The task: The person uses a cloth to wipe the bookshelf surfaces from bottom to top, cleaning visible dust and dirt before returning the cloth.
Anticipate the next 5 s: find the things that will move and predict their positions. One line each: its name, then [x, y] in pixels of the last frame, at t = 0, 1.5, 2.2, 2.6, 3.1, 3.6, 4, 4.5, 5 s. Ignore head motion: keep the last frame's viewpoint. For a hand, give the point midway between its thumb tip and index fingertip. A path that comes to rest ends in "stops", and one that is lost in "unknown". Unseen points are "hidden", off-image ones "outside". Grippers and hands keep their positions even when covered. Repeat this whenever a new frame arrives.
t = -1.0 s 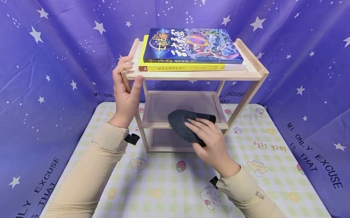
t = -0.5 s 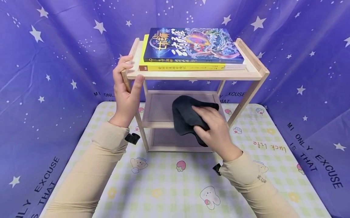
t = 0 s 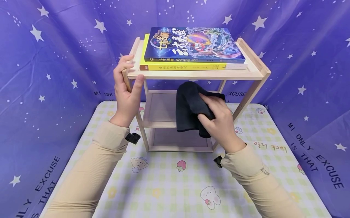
dark gray cloth: [196, 108] [188, 118] [188, 117] [184, 117] [177, 117] [172, 117] [171, 117] [171, 117] [180, 117]
right hand: [206, 103] [188, 127] [189, 126] [185, 126] [177, 126] [171, 126] [169, 126] [171, 127] [183, 127]

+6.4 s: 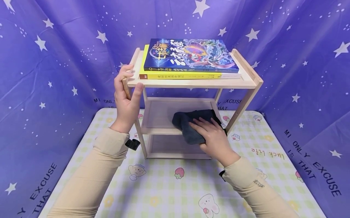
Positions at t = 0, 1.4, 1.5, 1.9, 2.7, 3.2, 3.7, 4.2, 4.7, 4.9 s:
dark gray cloth: [197, 124] [198, 114] [198, 113] [197, 110] [194, 111] [186, 111] [178, 111] [174, 110] [170, 110] [170, 112]
right hand: [201, 132] [197, 119] [196, 118] [196, 115] [191, 116] [184, 116] [175, 115] unknown

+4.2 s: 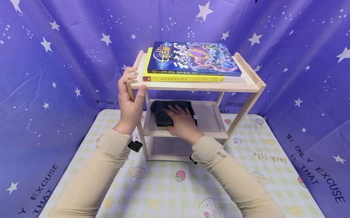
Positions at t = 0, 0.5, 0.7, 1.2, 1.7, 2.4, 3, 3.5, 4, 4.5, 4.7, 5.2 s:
dark gray cloth: [176, 113] [172, 112] [172, 114] [171, 117] [170, 121] [168, 124] [170, 125] [174, 125] [179, 125] [187, 125] [191, 125] [200, 125]

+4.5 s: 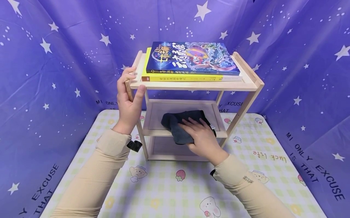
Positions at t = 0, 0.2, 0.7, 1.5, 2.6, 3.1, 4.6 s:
dark gray cloth: [186, 125] [190, 125] [200, 125] [200, 126] [199, 128] [199, 127] [194, 129]
right hand: [188, 133] [192, 133] [202, 132] [203, 135] [198, 136] [202, 133] [194, 131]

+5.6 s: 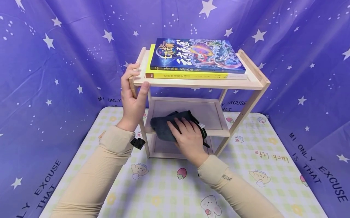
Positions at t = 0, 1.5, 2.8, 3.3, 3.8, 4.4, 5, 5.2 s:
dark gray cloth: [177, 127] [168, 127] [181, 128] [188, 128] [194, 128] [202, 128] [205, 129] [205, 129]
right hand: [174, 129] [162, 132] [177, 133] [185, 133] [190, 134] [200, 133] [203, 134] [203, 136]

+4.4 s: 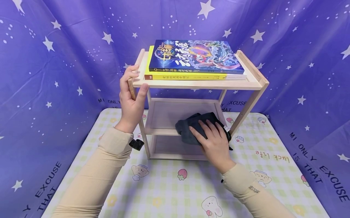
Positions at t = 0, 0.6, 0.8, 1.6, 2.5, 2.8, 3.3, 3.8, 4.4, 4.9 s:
dark gray cloth: [202, 129] [205, 129] [205, 129] [206, 133] [211, 132] [220, 126] [226, 110] [235, 89] [225, 90] [225, 87]
right hand: [199, 134] [203, 135] [203, 136] [207, 142] [220, 132] [232, 128] unknown

